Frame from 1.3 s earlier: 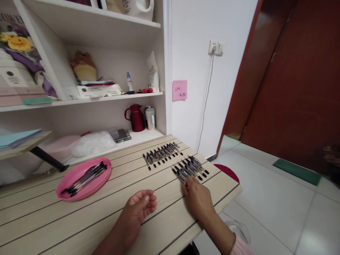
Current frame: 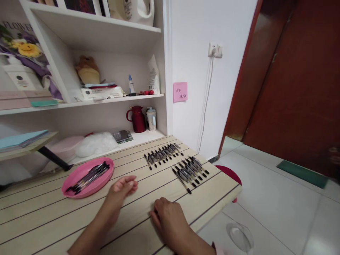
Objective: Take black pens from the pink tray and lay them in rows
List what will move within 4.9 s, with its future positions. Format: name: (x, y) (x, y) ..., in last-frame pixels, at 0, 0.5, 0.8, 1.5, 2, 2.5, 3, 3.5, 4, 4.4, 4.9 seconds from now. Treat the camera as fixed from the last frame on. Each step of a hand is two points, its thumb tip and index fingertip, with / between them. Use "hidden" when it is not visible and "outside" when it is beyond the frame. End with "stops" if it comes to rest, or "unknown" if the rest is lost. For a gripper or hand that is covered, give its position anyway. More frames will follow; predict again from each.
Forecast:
black gel pen: hidden hidden (94, 175) (138, 196) (141, 199) (141, 204) (144, 202) (144, 205) (144, 206) (145, 206) (145, 209)
clear and black pen cap: hidden hidden hidden (144, 177) (145, 181) (143, 185) (149, 175) (160, 173) (173, 181) (174, 180) hidden
right hand: (155, 214)/(156, 215) (155, 215)/(156, 221) (155, 215)/(157, 220) (146, 184)/(149, 191) (143, 176)/(147, 186) (142, 178)/(145, 186) (152, 168)/(150, 170) (163, 178)/(163, 178) (177, 183)/(179, 187) (178, 181)/(178, 185) (147, 179)/(152, 187)

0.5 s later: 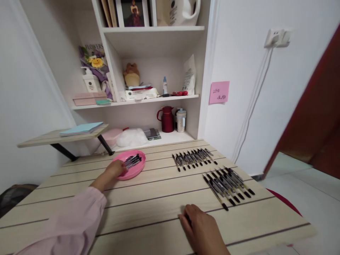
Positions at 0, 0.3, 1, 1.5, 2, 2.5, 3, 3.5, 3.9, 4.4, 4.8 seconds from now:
black gel pen: hidden (131, 162) (171, 191) (173, 195) (173, 200) (175, 198) (175, 201) (176, 202) (176, 203) (177, 206) (177, 206)
clear and black pen cap: hidden hidden (177, 174) (177, 178) (175, 182) (182, 174) (193, 175) (206, 187) (207, 186) hidden hidden
right hand: (184, 214)/(186, 221) (185, 215)/(186, 221) (179, 182)/(181, 190) (176, 174)/(178, 184) (174, 175)/(177, 184) (186, 168)/(182, 169) (195, 181)/(195, 181) (210, 191)/(212, 195) (212, 188)/(212, 193) (181, 178)/(184, 187) (184, 178)/(181, 185)

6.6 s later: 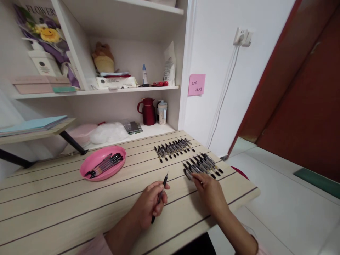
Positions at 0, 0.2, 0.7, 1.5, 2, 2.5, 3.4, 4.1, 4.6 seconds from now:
black gel pen: (160, 198) (161, 198) (160, 196) (173, 189) (188, 177) (189, 178) (185, 178) stops
black gel pen: hidden hidden hidden hidden hidden hidden (104, 162) (127, 163) (152, 187)
clear and black pen cap: hidden hidden hidden hidden hidden hidden hidden (132, 151) (155, 169)
left hand: (165, 186)/(168, 188) (165, 186)/(169, 189) (165, 186)/(169, 189) (163, 184)/(163, 179) (165, 187)/(166, 184) (166, 187)/(167, 184) (110, 161)/(108, 162) (129, 165)/(130, 165) (156, 178)/(156, 187)
right hand: (195, 178)/(189, 177) (199, 181)/(197, 182) (196, 182)/(197, 187) (180, 199)/(177, 201) (194, 186)/(194, 190) (194, 185)/(194, 188) (148, 182)/(147, 184) (146, 173)/(146, 181) (151, 166)/(151, 175)

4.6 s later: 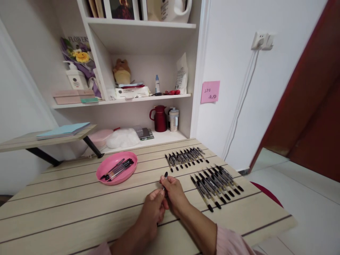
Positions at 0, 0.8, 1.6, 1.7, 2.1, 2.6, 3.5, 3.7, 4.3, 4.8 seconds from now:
black gel pen: (162, 198) (163, 202) (164, 203) (164, 203) (168, 204) (169, 207) (169, 207) (169, 207) (168, 204) (169, 205)
clear and black pen cap: (165, 178) (190, 175) (196, 190) stops
left hand: (166, 188)/(166, 198) (168, 193)/(170, 189) (169, 194)/(171, 190) (169, 194)/(172, 190) (173, 199)/(177, 196) (176, 201)/(179, 202) (176, 200)/(180, 202) (176, 200)/(180, 202) (174, 198)/(178, 198) (175, 199)/(178, 198)
right hand: (162, 175)/(162, 184) (190, 178)/(191, 179) (199, 196)/(201, 199) (199, 197)/(202, 199) (191, 192)/(194, 199) (178, 184)/(178, 190) (179, 185)/(177, 188) (178, 185)/(178, 191) (201, 186)/(200, 183) (206, 210)/(206, 214)

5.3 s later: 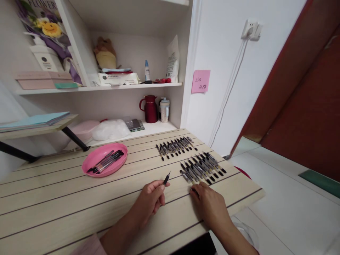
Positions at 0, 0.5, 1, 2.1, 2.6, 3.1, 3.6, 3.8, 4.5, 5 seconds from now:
black gel pen: (160, 191) (160, 191) (166, 190) (187, 181) (188, 183) (182, 178) stops
black gel pen: hidden hidden hidden hidden hidden hidden hidden (107, 158) (151, 180) (154, 184)
left hand: (166, 186)/(169, 185) (165, 185)/(168, 185) (165, 187)/(161, 183) (166, 187)/(168, 183) (166, 188)/(168, 184) (139, 165)/(137, 160) (107, 168)/(105, 168) (107, 162)/(104, 164) (158, 184)/(151, 186) (158, 185)/(159, 180)
right hand: (194, 190)/(194, 195) (193, 185)/(193, 187) (173, 209)/(171, 206) (191, 191)/(193, 192) (184, 193)/(187, 197) (178, 200)/(179, 207) (178, 200)/(179, 208) (178, 200)/(179, 208) (153, 159)/(157, 163) (162, 155)/(162, 161)

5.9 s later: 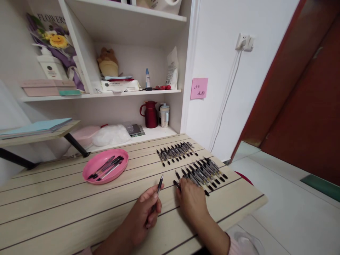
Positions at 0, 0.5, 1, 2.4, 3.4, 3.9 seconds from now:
black gel pen: (155, 200) (156, 200) (157, 202) (158, 206) stops
left hand: (159, 195)/(162, 187) (160, 196)/(162, 187) (162, 197)/(164, 191) (163, 197)/(166, 198) stops
right hand: (181, 188)/(181, 187) (183, 184)/(184, 188) (178, 181)/(181, 189) (169, 180)/(167, 184) (192, 188)/(188, 188) (194, 195)/(188, 194)

